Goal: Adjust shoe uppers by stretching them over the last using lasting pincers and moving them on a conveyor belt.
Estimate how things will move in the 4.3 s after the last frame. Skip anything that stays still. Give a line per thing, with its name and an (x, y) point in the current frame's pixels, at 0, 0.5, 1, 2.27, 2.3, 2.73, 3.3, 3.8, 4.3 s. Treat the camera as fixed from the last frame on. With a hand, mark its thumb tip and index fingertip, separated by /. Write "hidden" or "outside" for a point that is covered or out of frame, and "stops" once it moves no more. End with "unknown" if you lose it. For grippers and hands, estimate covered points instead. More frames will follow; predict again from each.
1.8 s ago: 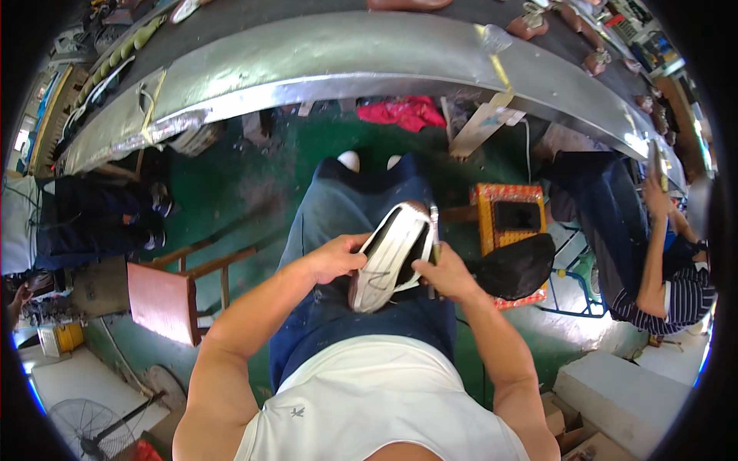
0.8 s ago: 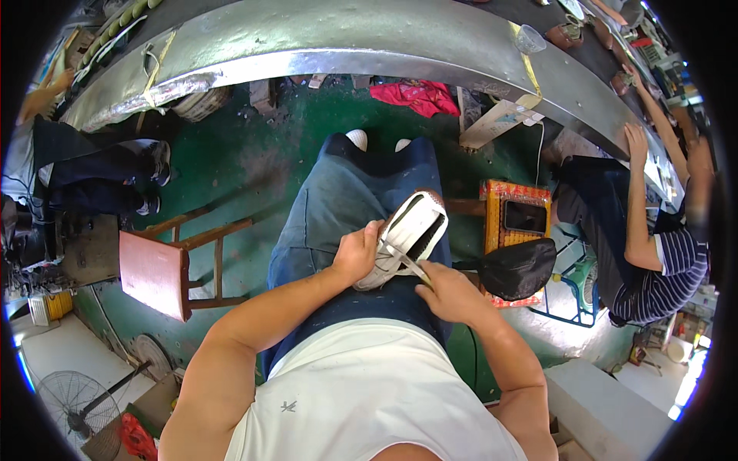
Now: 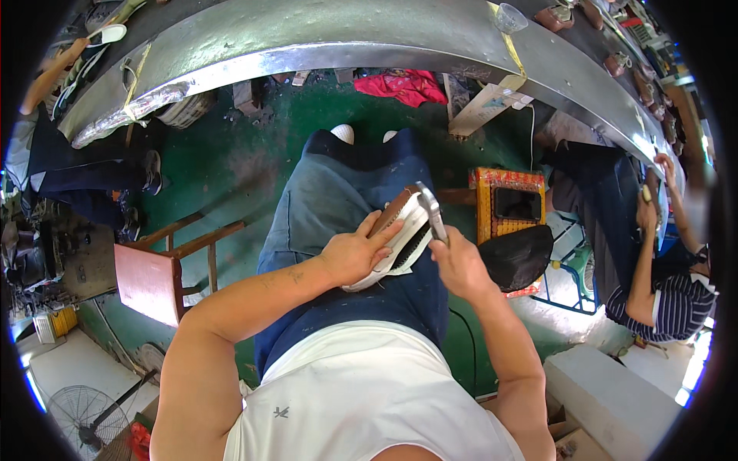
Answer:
metal lasting pincers: (435, 217) (417, 239) (421, 249) (407, 244) (408, 245) (404, 253) (408, 235) (420, 244) (408, 215)
left hand: (384, 251)/(399, 221) (368, 252)/(363, 232) (357, 268)/(351, 209) (372, 245)/(361, 216) (372, 246)/(361, 216) (379, 243)/(364, 203) (380, 243)/(355, 204) (381, 243)/(388, 210) (384, 253)/(387, 216)
right hand: (431, 249)/(437, 245) (410, 260)/(416, 252) (423, 271)/(422, 268) (428, 272)/(428, 261) (425, 270)/(427, 259) (410, 268)/(413, 257) (402, 252)/(402, 252) (416, 254)/(411, 260) (410, 223)/(422, 233)

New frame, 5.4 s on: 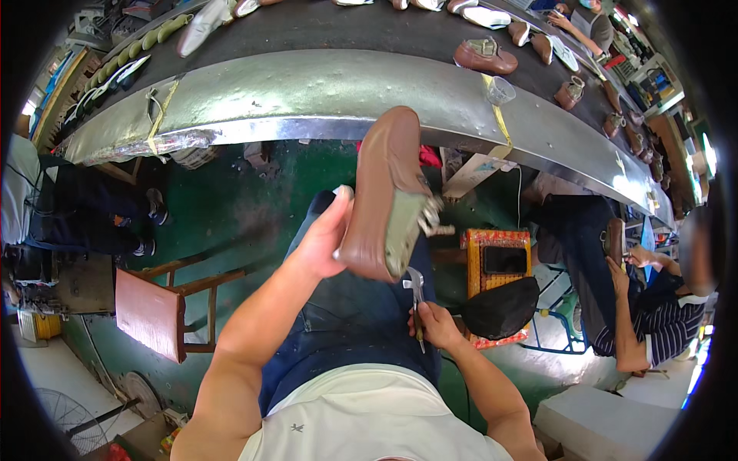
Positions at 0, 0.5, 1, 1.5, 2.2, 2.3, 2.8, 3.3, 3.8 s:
metal lasting pincers: (417, 300) (517, 191) (539, 123) (537, 126) (540, 137) (540, 134) (532, 123) (535, 118) (429, 280)
brown shoe with white lining on a last: (386, 194) (415, 118) (440, 50) (468, 39) stops
brown shoe with white lining marked 2: hidden outside outside outside (437, 1) (436, 11) (316, 65) (319, 86) (351, 256)
brown shoe with white lining on a last: hidden outside outside outside outside (407, 3) (279, 63) (265, 78) (265, 78)
left hand: (359, 200)/(389, 201) (381, 104)/(428, 116) (415, 31)/(446, 48) (449, 17)/(439, 15) (431, 9)/(409, 10) (422, 15)/(400, 15) (279, 91)/(263, 92) (354, 70)/(330, 54) (355, 224)/(351, 192)
right hand: (421, 304)/(411, 316) (501, 214)/(508, 211) (538, 131)/(549, 130) (539, 137)/(551, 134) (542, 147)/(552, 142) (541, 144)/(551, 139) (535, 133)/(546, 128) (536, 134)/(549, 130) (418, 303)/(416, 297)

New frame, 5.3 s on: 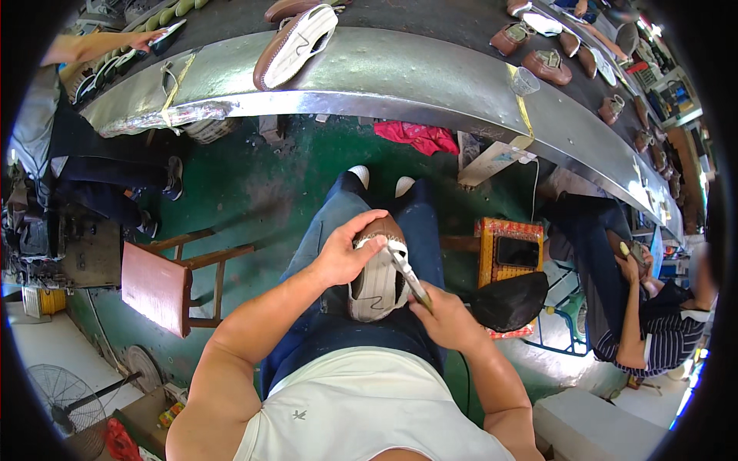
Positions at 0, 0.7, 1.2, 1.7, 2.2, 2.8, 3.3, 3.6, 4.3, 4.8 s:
metal lasting pincers: (411, 278) (422, 302) (408, 296) (403, 297) (424, 280) (422, 252) (412, 284) (456, 281) (417, 288) (409, 291)
brown shoe with white lining marked 2: (378, 272) (397, 271) (395, 271) (397, 263) (403, 261) (399, 265) (397, 268) (399, 248) (401, 276) (395, 270)
left hand: (384, 240)/(386, 213) (371, 292)/(377, 246) (362, 295)/(369, 258) (366, 261)/(369, 254) (387, 281)/(397, 254) (380, 283)/(367, 255) (379, 303)/(371, 253) (378, 273)/(376, 209) (376, 273)/(382, 258) (388, 268)/(383, 246)
right hand: (415, 310)/(415, 294) (427, 321)/(428, 301) (436, 311)/(425, 287) (418, 316)/(418, 301) (434, 300)/(440, 292) (427, 273)/(432, 269) (416, 302)/(425, 304) (447, 302)/(443, 297) (431, 313)/(433, 295) (409, 314)/(410, 303)

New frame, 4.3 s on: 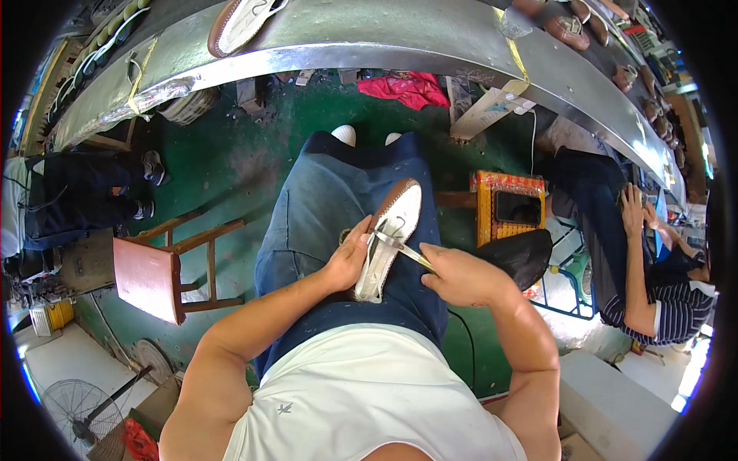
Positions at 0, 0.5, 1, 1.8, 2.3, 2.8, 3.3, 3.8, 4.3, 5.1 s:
metal lasting pincers: (407, 251) (399, 254) (402, 235) (411, 211) (403, 235) (393, 265) (446, 241) (430, 228) (432, 238) (448, 205)
brown shoe with white lining marked 2: (389, 239) (383, 234) (384, 234) (387, 235) (387, 235) (385, 234) (381, 235) (374, 237) (367, 225) outside
left hand: (363, 237)/(369, 220) (374, 231)/(369, 207) (379, 237)/(369, 201) (383, 239)/(396, 217) (380, 240)/(360, 204) (369, 272)/(357, 219) (401, 222)/(397, 207) (392, 236)/(393, 213) (386, 220)/(386, 207) outside
right hand: (424, 278)/(426, 258) (401, 280)/(402, 268) (398, 257)/(404, 256) (421, 224)/(425, 239) (407, 252)/(420, 252) (398, 277)/(411, 273) (446, 248)/(436, 259) (433, 246)/(431, 253) (437, 249)/(420, 257) (459, 211)/(436, 224)

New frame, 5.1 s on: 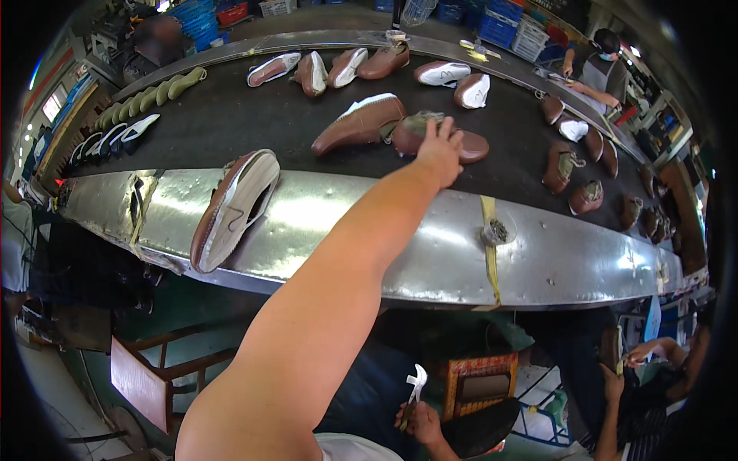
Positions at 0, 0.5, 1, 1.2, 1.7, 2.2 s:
metal lasting pincers: (415, 393) (417, 380) (404, 395) (398, 411) (404, 424) (354, 449)
brown shoe with white lining marked 2: (439, 141) (456, 147) stops
brown shoe with loose white lining: (360, 123) (373, 119) (273, 101) (316, 276) (352, 419) (321, 438)
left hand: (468, 162)/(463, 132) (358, 148)/(339, 117) (255, 148)/(260, 117) (302, 328)/(310, 269) (357, 418)/(351, 383) (328, 433)/(331, 397)
right hand: (423, 401)/(403, 406) (427, 385)/(405, 395) (410, 401)/(390, 409) (405, 416)/(385, 422) (395, 436)/(390, 432) outside/(346, 458)

